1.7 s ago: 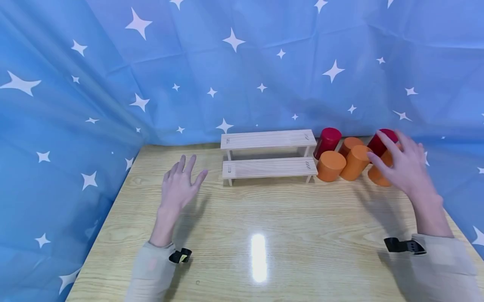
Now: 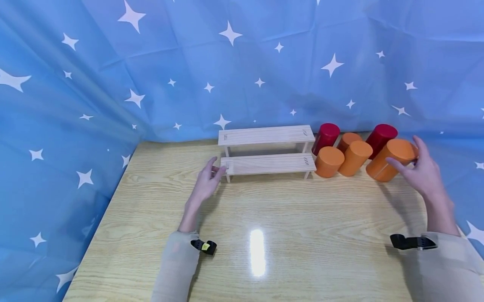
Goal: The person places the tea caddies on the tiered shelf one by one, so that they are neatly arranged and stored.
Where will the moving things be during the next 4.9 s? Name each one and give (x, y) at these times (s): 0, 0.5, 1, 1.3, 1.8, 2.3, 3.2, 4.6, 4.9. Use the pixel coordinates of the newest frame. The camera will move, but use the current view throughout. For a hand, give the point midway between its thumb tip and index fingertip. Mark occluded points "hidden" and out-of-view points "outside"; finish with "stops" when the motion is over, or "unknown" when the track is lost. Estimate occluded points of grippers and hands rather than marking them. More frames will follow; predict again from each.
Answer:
large orange tea caddy: (391, 160) (391, 160) (390, 160) (394, 156) (404, 141) (384, 131) (306, 140) (246, 152) (244, 152)
right hand: (409, 147) (411, 149) (408, 151) (415, 146) (428, 131) (405, 120) (319, 130) (250, 142) (248, 142)

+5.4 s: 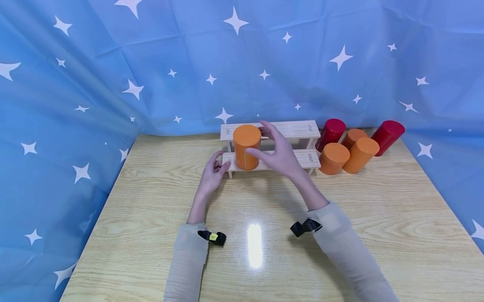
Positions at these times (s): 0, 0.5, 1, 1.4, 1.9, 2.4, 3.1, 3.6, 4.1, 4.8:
tall slim orange tea caddy: (361, 155) (361, 155) (361, 155) (361, 155) (361, 155) (361, 155) (361, 155) (365, 152) (378, 140) (340, 139)
right hand: (260, 134) (284, 132) (314, 132) (340, 131) (370, 132) (375, 137) (370, 144) (377, 141) (390, 129) (349, 129)

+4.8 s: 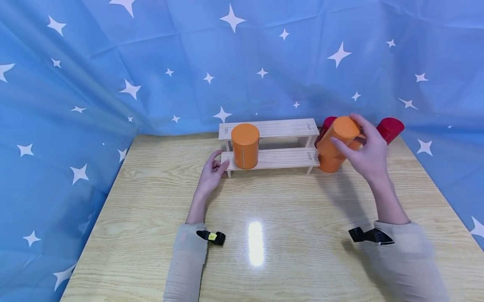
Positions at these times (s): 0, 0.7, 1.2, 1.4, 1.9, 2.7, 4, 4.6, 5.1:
tall slim orange tea caddy: (338, 137) (293, 146) (280, 148) stops
right hand: (348, 127) (300, 137) (285, 138) (282, 137) (282, 137) (310, 138) (346, 148) (342, 149) (347, 147)

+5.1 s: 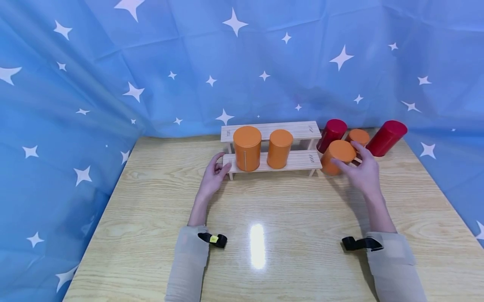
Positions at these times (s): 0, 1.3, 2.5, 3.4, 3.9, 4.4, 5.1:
short wide orange tea caddy: (338, 157) (314, 155) (307, 152) stops
right hand: (350, 149) (323, 149) (316, 145) (357, 134) (399, 130) (405, 128) (404, 126)

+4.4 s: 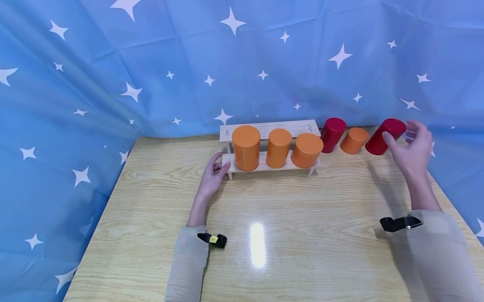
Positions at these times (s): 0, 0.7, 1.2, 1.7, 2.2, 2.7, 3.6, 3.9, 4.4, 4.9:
tall red tea caddy: (385, 137) (385, 137) (387, 136) (396, 123) (383, 111) (351, 103) (291, 99) (276, 103) (253, 111) (243, 114)
right hand: (405, 126) (403, 124) (401, 126) (413, 112) (397, 101) (362, 93) (299, 90) (283, 92) (258, 102) (247, 107)

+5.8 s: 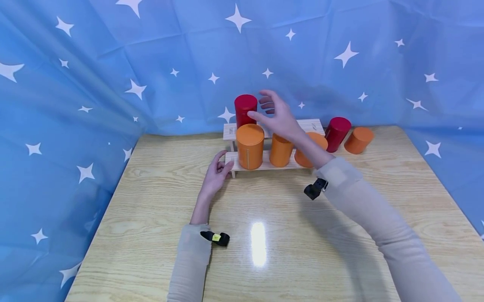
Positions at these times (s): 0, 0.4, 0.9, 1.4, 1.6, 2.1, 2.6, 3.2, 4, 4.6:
small orange tea caddy: (358, 140) (358, 140) (358, 140) (358, 140) (358, 140) (358, 140) (360, 141) (366, 135) (367, 108) (322, 104)
right hand: (261, 103) (281, 99) (315, 101) (354, 102) (363, 107) (370, 122) (369, 132) (376, 126) (376, 99) (332, 96)

